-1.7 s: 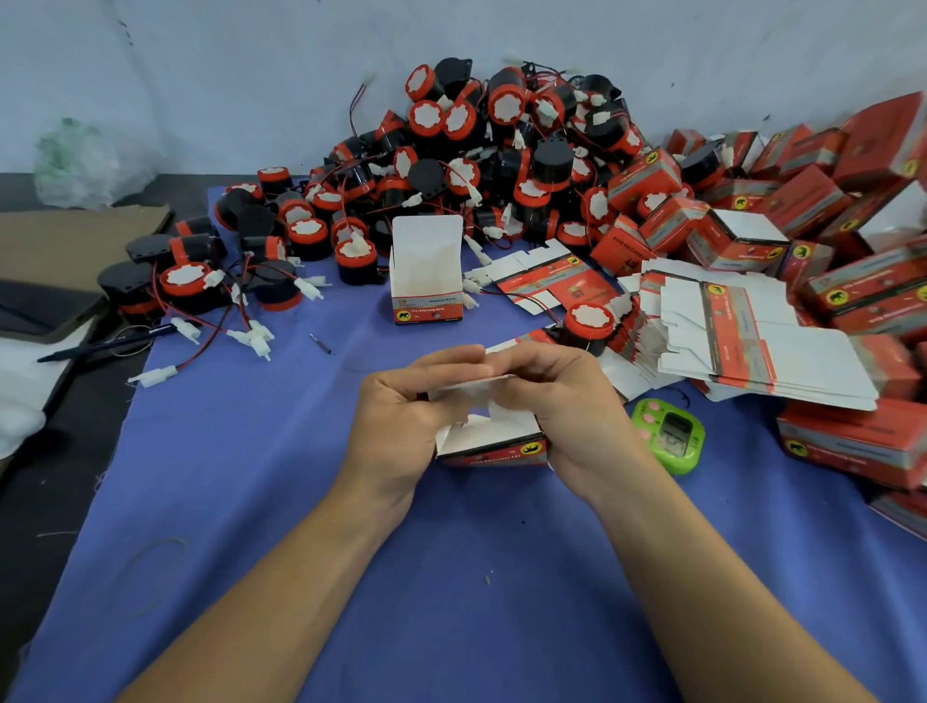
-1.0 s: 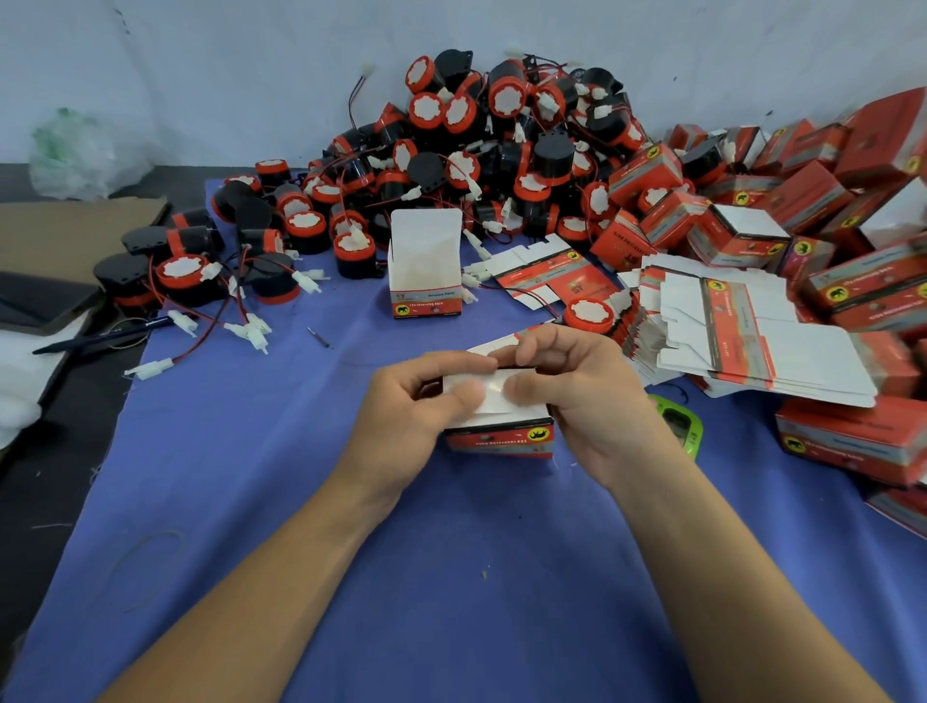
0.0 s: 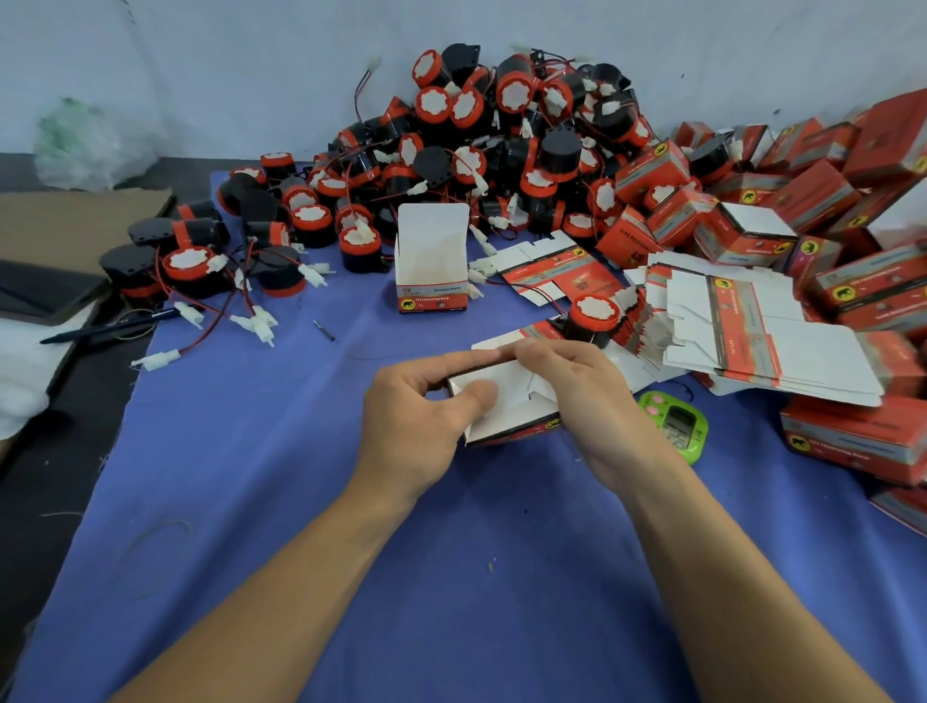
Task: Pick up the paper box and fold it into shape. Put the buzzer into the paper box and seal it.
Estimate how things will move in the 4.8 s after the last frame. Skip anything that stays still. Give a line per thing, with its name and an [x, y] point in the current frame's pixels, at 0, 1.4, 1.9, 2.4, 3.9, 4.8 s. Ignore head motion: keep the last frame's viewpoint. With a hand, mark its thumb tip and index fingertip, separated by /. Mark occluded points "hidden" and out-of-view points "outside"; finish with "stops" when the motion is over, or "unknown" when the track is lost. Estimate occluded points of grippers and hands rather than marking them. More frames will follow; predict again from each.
red and white paper box: [507, 404] [450, 364] [440, 359] [440, 358] [479, 392] [475, 393]
red and black buzzer with wire: [592, 319] [567, 321] [501, 412] [484, 432] [462, 387] [465, 388]
left hand: [487, 382]/[496, 346] [446, 417]/[439, 353] [435, 412]/[425, 343] [439, 408]/[424, 341] [468, 397]/[475, 354] [474, 396]/[479, 354]
right hand: [515, 341]/[482, 357] [559, 341]/[566, 303] [528, 419]/[502, 391] [480, 469]/[457, 401] [532, 318]/[533, 275] [513, 377]/[509, 390]

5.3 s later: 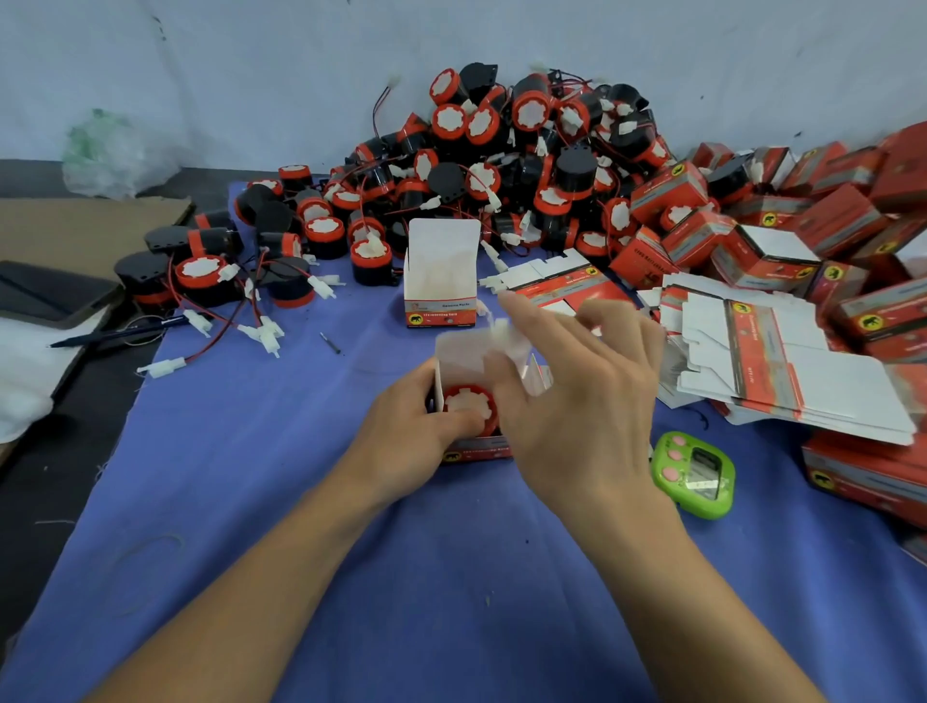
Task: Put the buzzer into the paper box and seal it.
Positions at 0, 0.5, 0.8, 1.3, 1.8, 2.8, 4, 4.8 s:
left hand: [480, 415]/[487, 377] [480, 416]/[487, 387] [480, 421]/[485, 390] [482, 419]/[488, 385] [481, 424]/[493, 379] [457, 385]/[481, 354] [471, 410]/[482, 368] [476, 412]/[496, 362]
right hand: [509, 341]/[514, 299] [473, 345]/[488, 338] [518, 327]/[514, 327] [541, 418]/[530, 415] [536, 422]/[522, 425] [507, 425]/[513, 454] [500, 361]/[506, 342] [526, 390]/[509, 411]

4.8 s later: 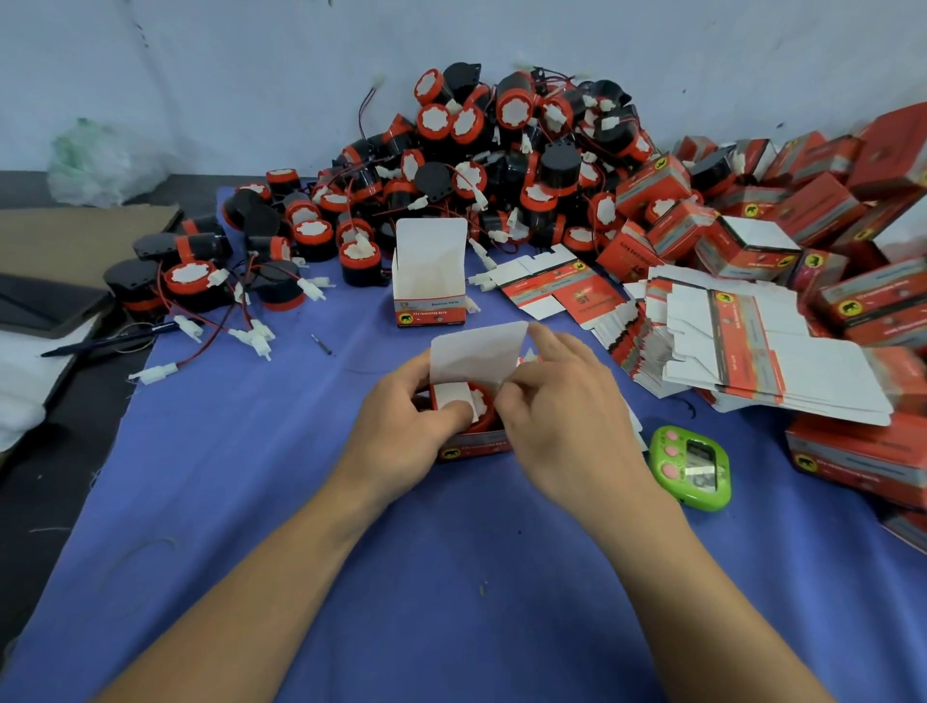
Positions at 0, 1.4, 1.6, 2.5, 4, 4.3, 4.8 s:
red and white paper box: [472, 412] [469, 426] [464, 426] [474, 417] [478, 429] stops
left hand: [466, 406]/[485, 356] [465, 374]/[461, 358] [459, 374]/[433, 345] [454, 392]/[471, 359] [467, 442]/[479, 395] [464, 418]/[483, 390] [460, 413]/[479, 390]
right hand: [515, 383]/[500, 404] [508, 397]/[527, 414] [494, 414]/[509, 420] [495, 390]/[491, 368] [488, 440]/[468, 373] [498, 418]/[468, 382] [479, 487]/[485, 372]

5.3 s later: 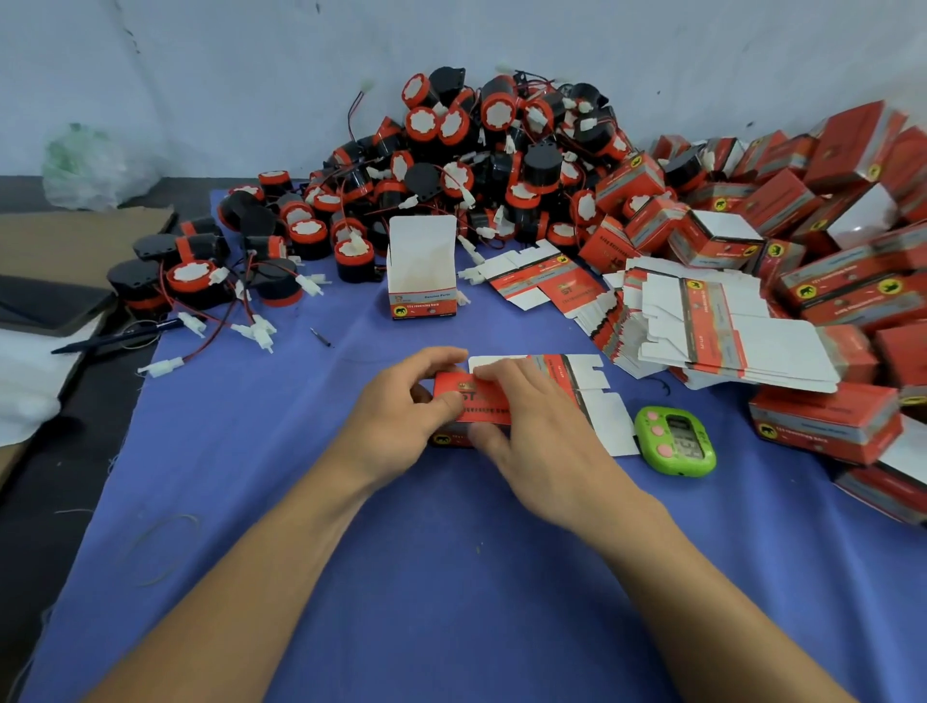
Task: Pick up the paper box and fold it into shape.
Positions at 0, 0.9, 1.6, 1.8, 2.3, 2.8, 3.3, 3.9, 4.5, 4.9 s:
red and white paper box: [562, 386] [548, 394] [480, 404] [462, 391] [453, 392] [488, 352] [498, 351] [453, 325] [456, 374] [466, 376]
left hand: [455, 392]/[466, 350] [453, 390]/[467, 375] [453, 392]/[467, 371] [433, 381]/[448, 360] [408, 359]/[403, 322] [477, 392]/[497, 351] [442, 376]/[484, 346] [397, 347]/[401, 281] [401, 364]/[428, 316] [415, 361]/[440, 311]
right hand: [469, 423]/[475, 368] [477, 402]/[510, 362] [496, 357]/[478, 334] [475, 375]/[484, 329] [513, 380]/[484, 366] [498, 364]/[485, 345] [495, 400]/[485, 379] [505, 384]/[482, 302] [500, 354]/[475, 303] [482, 367]/[478, 305]

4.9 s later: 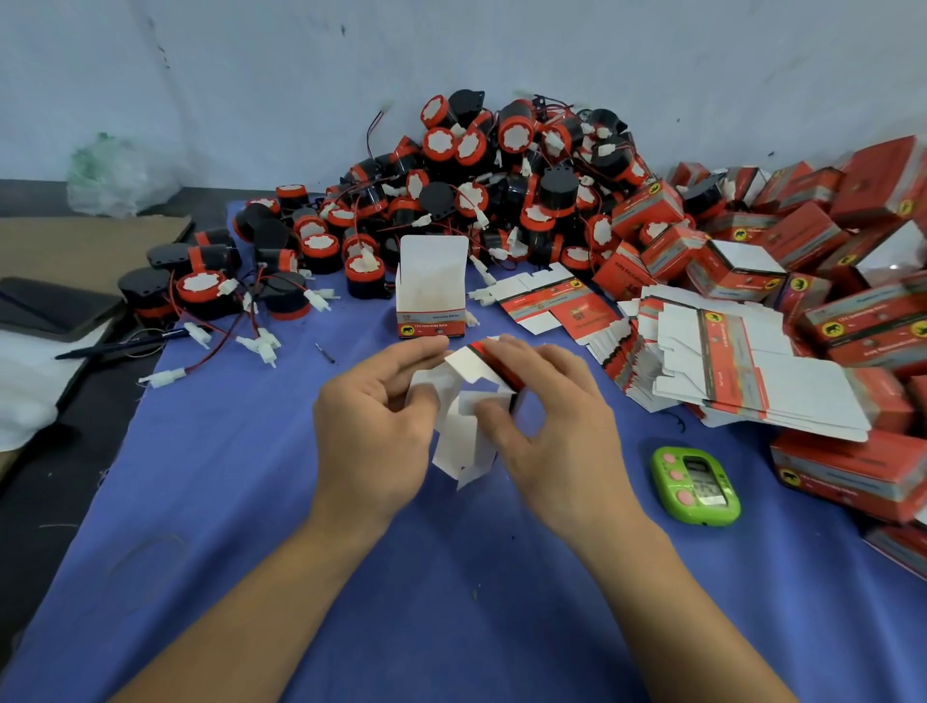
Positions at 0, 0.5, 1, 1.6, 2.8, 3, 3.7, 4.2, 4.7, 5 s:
red and white paper box: [468, 406] [510, 380] [482, 398] [482, 409] [496, 422] [496, 420] [489, 426] [472, 387] [413, 363] [362, 356]
left hand: [416, 388]/[444, 338] [484, 393]/[489, 348] [431, 383]/[476, 358] [464, 393]/[489, 357] [461, 416]/[502, 411] [480, 413]/[499, 370] [469, 389]/[489, 370] [489, 425]/[449, 339] [409, 402]/[390, 349] [344, 390]/[338, 343]
right hand: [485, 398]/[484, 334] [568, 357]/[584, 415] [540, 376]/[556, 428] [513, 395]/[495, 372] [541, 404]/[524, 403] [516, 419]/[514, 402] [517, 395]/[496, 355] [494, 441]/[477, 352] [520, 388]/[505, 342] [469, 267]/[462, 224]

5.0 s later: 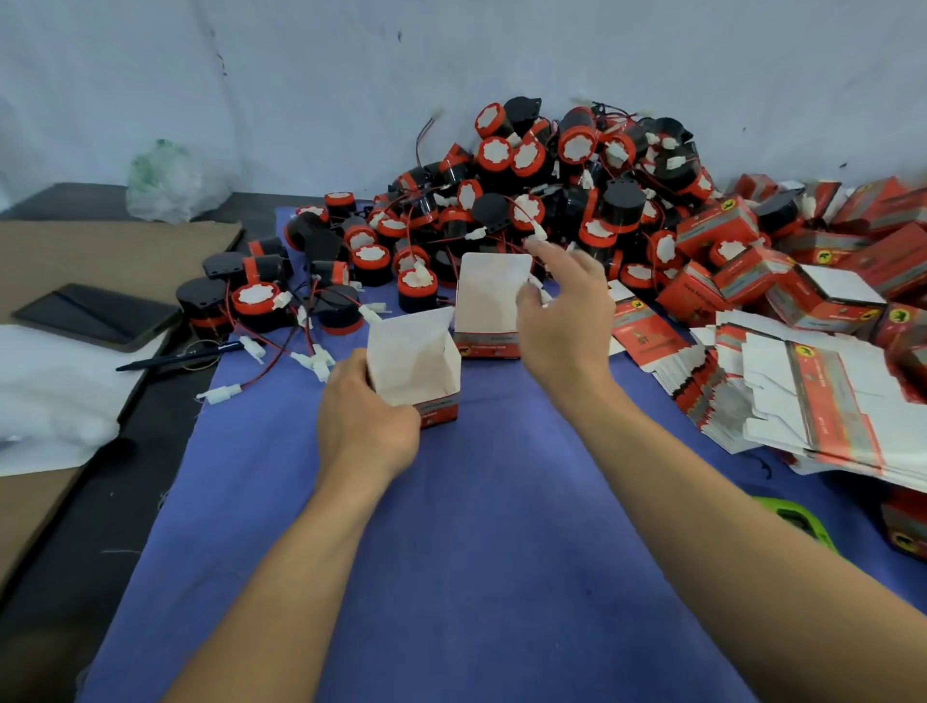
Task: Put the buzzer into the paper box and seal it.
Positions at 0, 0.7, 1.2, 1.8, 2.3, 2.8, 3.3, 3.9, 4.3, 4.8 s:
red and white paper box: [416, 375] [407, 371] [475, 395] [499, 431] [515, 420] [524, 438] stops
red and black buzzer with wire: [417, 287] [430, 261] [641, 225] [507, 400] [499, 432] [504, 436] [509, 439] [507, 437] [498, 427] [499, 430]
open red and white paper box: [491, 310] [517, 351] [550, 336] stops
left hand: [396, 410]/[393, 362] [379, 402]/[375, 361] [446, 458]/[470, 395] [487, 462]/[517, 423] [491, 470]/[517, 418] [521, 434]/[521, 411] [522, 434]/[525, 412] [530, 436]/[529, 408] [530, 413]/[511, 391] [535, 417]/[517, 387]
right hand: [533, 287]/[527, 242] [441, 290]/[429, 242] [613, 223]/[629, 200] [539, 468]/[484, 421] [521, 441]/[526, 461] [580, 380]/[616, 313] [573, 396]/[570, 410] [542, 416]/[562, 430] [551, 434]/[572, 467] [554, 455]/[545, 456]

